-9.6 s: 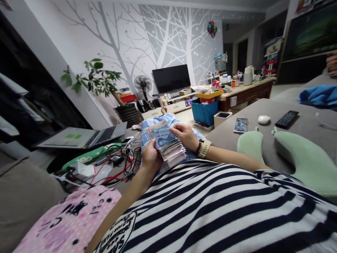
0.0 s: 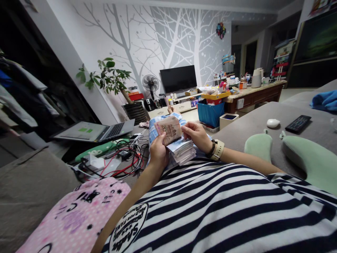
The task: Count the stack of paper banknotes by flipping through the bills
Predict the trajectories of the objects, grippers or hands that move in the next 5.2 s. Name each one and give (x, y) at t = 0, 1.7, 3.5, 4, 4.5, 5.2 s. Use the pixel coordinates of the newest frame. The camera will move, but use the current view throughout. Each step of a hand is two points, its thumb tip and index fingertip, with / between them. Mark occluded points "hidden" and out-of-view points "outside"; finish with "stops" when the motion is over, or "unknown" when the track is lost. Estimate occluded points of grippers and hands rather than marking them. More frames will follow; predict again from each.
stack of banknotes: (175, 140) (176, 140) (159, 134) (157, 146) (164, 144) (167, 145)
right hand: (174, 125)/(184, 133) (175, 127)/(184, 132) outside/(240, 191) unknown

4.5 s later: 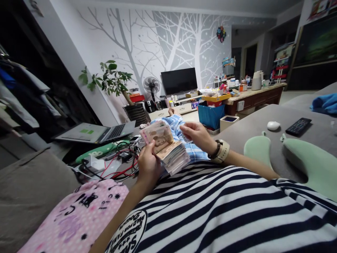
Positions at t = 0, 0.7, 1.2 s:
left hand: (153, 139)/(153, 140) (165, 146)/(160, 145) (157, 137)/(157, 140)
right hand: (173, 125)/(188, 136) (168, 136)/(181, 140) (182, 116)/(190, 125)

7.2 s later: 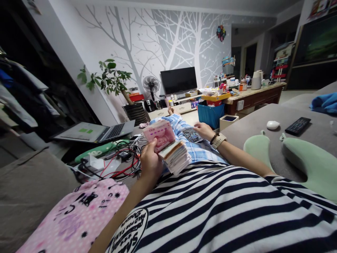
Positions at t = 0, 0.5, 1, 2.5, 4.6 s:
right hand: (189, 128)/(193, 129) (171, 133)/(182, 141) (171, 134)/(178, 138) (171, 135)/(181, 138) (170, 133)/(181, 137)

